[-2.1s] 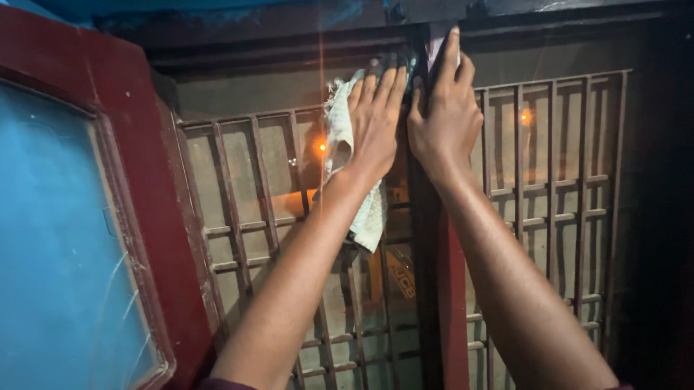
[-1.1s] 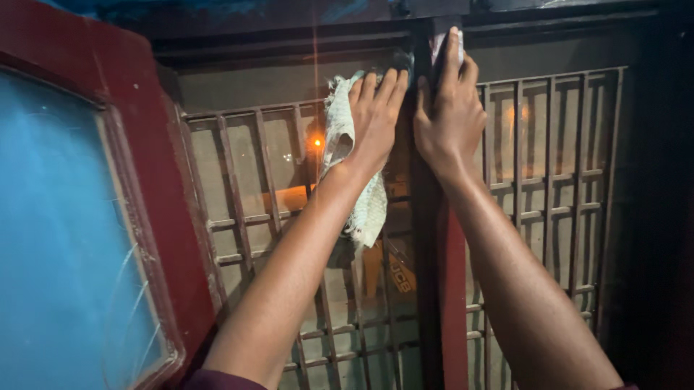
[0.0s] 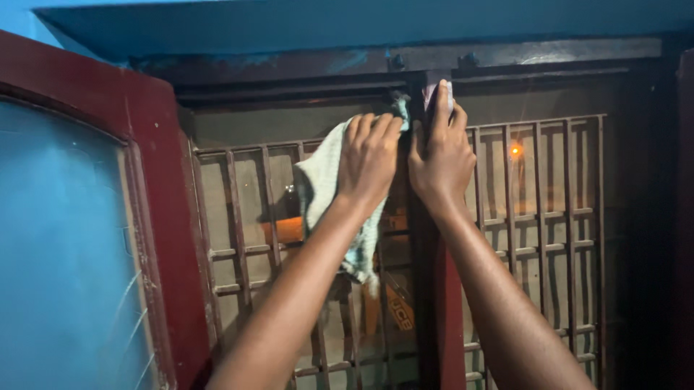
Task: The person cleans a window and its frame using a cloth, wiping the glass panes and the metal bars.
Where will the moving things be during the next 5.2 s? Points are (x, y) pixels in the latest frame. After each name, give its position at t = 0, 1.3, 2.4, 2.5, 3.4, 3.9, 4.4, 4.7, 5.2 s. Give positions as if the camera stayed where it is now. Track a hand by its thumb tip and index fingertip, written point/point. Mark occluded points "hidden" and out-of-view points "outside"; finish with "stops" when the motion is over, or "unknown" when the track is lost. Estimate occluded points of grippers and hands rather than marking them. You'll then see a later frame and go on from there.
frayed pale green cloth: (347, 190) (344, 200) (269, 213) (274, 208) (240, 221) (241, 224) (275, 210) (315, 205) (334, 195)
left hand: (392, 134)/(394, 119) (362, 143)/(369, 133) (273, 152)/(285, 130) (302, 145)/(316, 126) (220, 153)/(212, 141) (218, 160)/(221, 148) (296, 150)/(310, 130) (342, 146)/(354, 127) (366, 148)/(383, 132)
right hand: (416, 126)/(450, 81) (420, 127)/(452, 86) (422, 128)/(452, 87) (421, 129)/(451, 87) (427, 130)/(455, 91) (427, 133)/(453, 93) (428, 134)/(452, 92) (426, 131)/(453, 92) (427, 129)/(452, 89)

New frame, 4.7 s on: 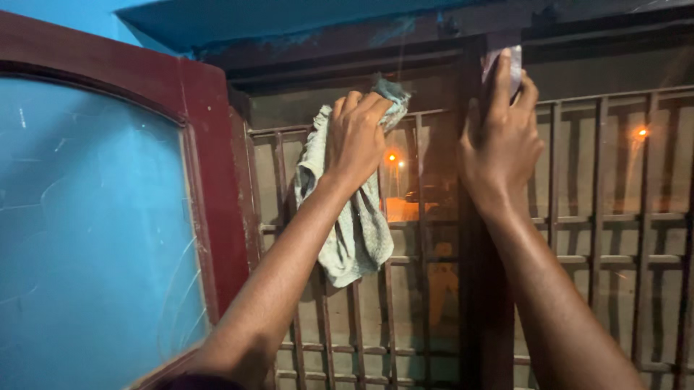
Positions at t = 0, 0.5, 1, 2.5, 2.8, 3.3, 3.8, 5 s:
frayed pale green cloth: (347, 186) (368, 177) (365, 192) (370, 216) (368, 264) (365, 258) (374, 205) (363, 193)
left hand: (377, 125)/(392, 103) (405, 127)/(424, 109) (409, 153)/(423, 141) (406, 160)/(418, 138) (410, 214)/(421, 199) (399, 201)/(422, 188) (402, 133)/(416, 118) (379, 120)/(401, 108)
right hand: (479, 106)/(513, 56) (479, 103)/(511, 53) (473, 107)/(505, 57) (470, 108)/(496, 57) (466, 106)/(495, 55) (467, 107)/(495, 56) (468, 105)/(502, 52) (466, 108)/(489, 58)

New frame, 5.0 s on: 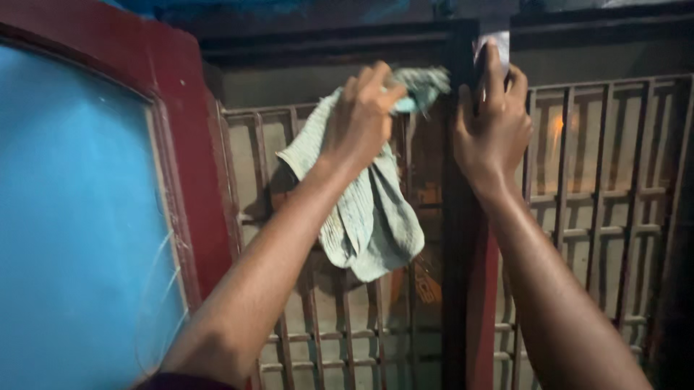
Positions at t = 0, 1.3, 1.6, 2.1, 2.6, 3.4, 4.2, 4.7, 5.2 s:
frayed pale green cloth: (360, 179) (338, 264) (334, 213) (333, 199) (341, 273) (341, 188) (322, 196) (327, 238) (329, 272)
left hand: (378, 102)/(402, 90) (359, 221)/(374, 209) (357, 150)/(377, 137) (356, 140)/(373, 117) (370, 230)/(382, 219) (359, 123)/(377, 97) (333, 139)/(334, 105) (336, 183)/(336, 157) (336, 232)/(337, 216)
right hand: (467, 92)/(495, 41) (473, 95)/(494, 45) (469, 92)/(494, 45) (468, 94)/(492, 47) (473, 97)/(482, 54) stops

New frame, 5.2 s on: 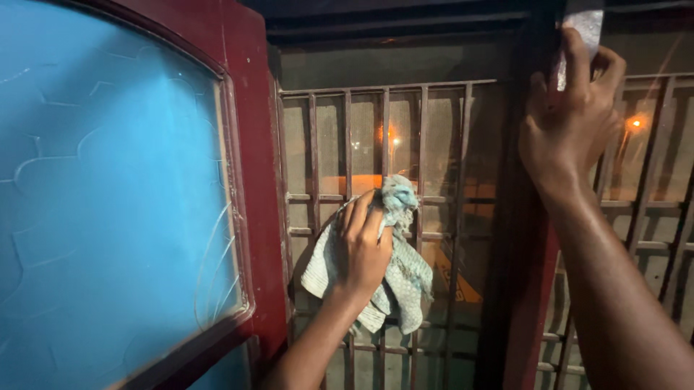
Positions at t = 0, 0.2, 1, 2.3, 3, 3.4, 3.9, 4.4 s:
frayed pale green cloth: (373, 258) (372, 248) (369, 182) (370, 185) (368, 228) (371, 263) (344, 207) (345, 180)
left hand: (383, 219)/(385, 203) (382, 202)/(388, 187) (380, 127)/(387, 108) (381, 114)/(390, 97) (380, 171)/(380, 153) (383, 225)/(380, 202) (336, 148)/(328, 125) (356, 123)/(339, 100)
right hand: (543, 85)/(569, 35) (545, 87)/(572, 37) (541, 83)/(568, 34) (543, 84)/(568, 35) (540, 80)/(571, 32) (550, 98)/(573, 56) (546, 84)/(570, 40) (534, 94)/(518, 44)

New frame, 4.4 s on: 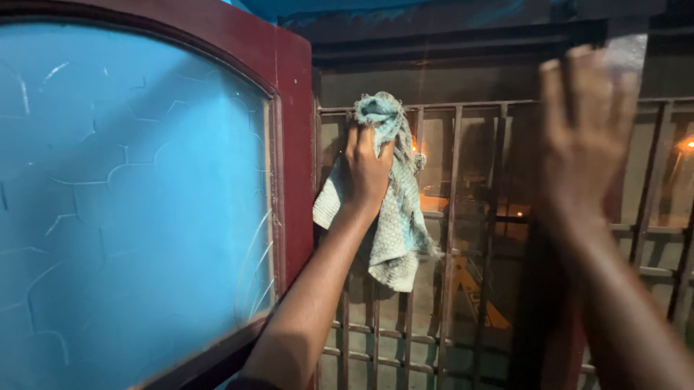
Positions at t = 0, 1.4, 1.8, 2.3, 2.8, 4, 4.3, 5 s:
frayed pale green cloth: (380, 193) (381, 200) (382, 260) (379, 265) (379, 184) (378, 263) (377, 228) (380, 214)
left hand: (392, 138)/(376, 116) (384, 151)/(377, 130) (383, 215)/(378, 196) (380, 221)/(378, 206) (378, 130)/(376, 104) (377, 215)/(373, 200) (378, 173)/(377, 156) (381, 162)/(378, 144)
right hand: (575, 113)/(558, 65) (452, 119)/(461, 104) (461, 126)/(461, 107) (446, 138)/(462, 101) (455, 128)/(463, 96) (456, 128)/(460, 104) stops

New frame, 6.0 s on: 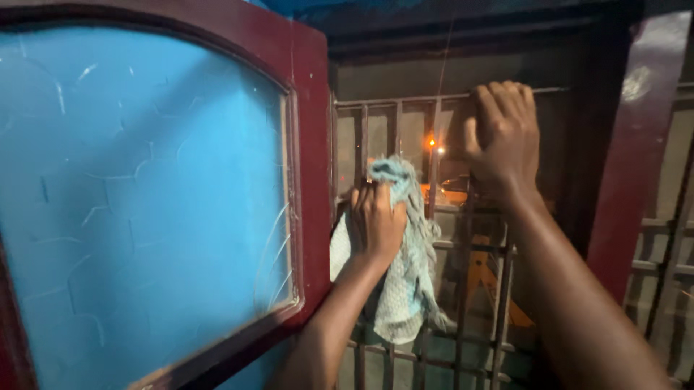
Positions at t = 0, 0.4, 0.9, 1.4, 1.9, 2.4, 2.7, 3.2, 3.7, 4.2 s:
frayed pale green cloth: (394, 249) (396, 186) (395, 224) (394, 268) (385, 198) (384, 198) (385, 224) (384, 263) (380, 258) (388, 198)
left hand: (396, 201)/(390, 187) (402, 129)/(394, 105) (405, 176)/(393, 161) (400, 225)/(390, 210) (375, 142)/(363, 119) (376, 140)/(367, 126) (378, 166)/(366, 153) (377, 201)/(366, 193) (374, 202)/(364, 186) (382, 128)/(374, 122)
right hand: (474, 121)/(486, 91) (474, 118)/(485, 86) (477, 120)/(486, 90) (475, 123)/(486, 95) (477, 126)/(491, 95) stops

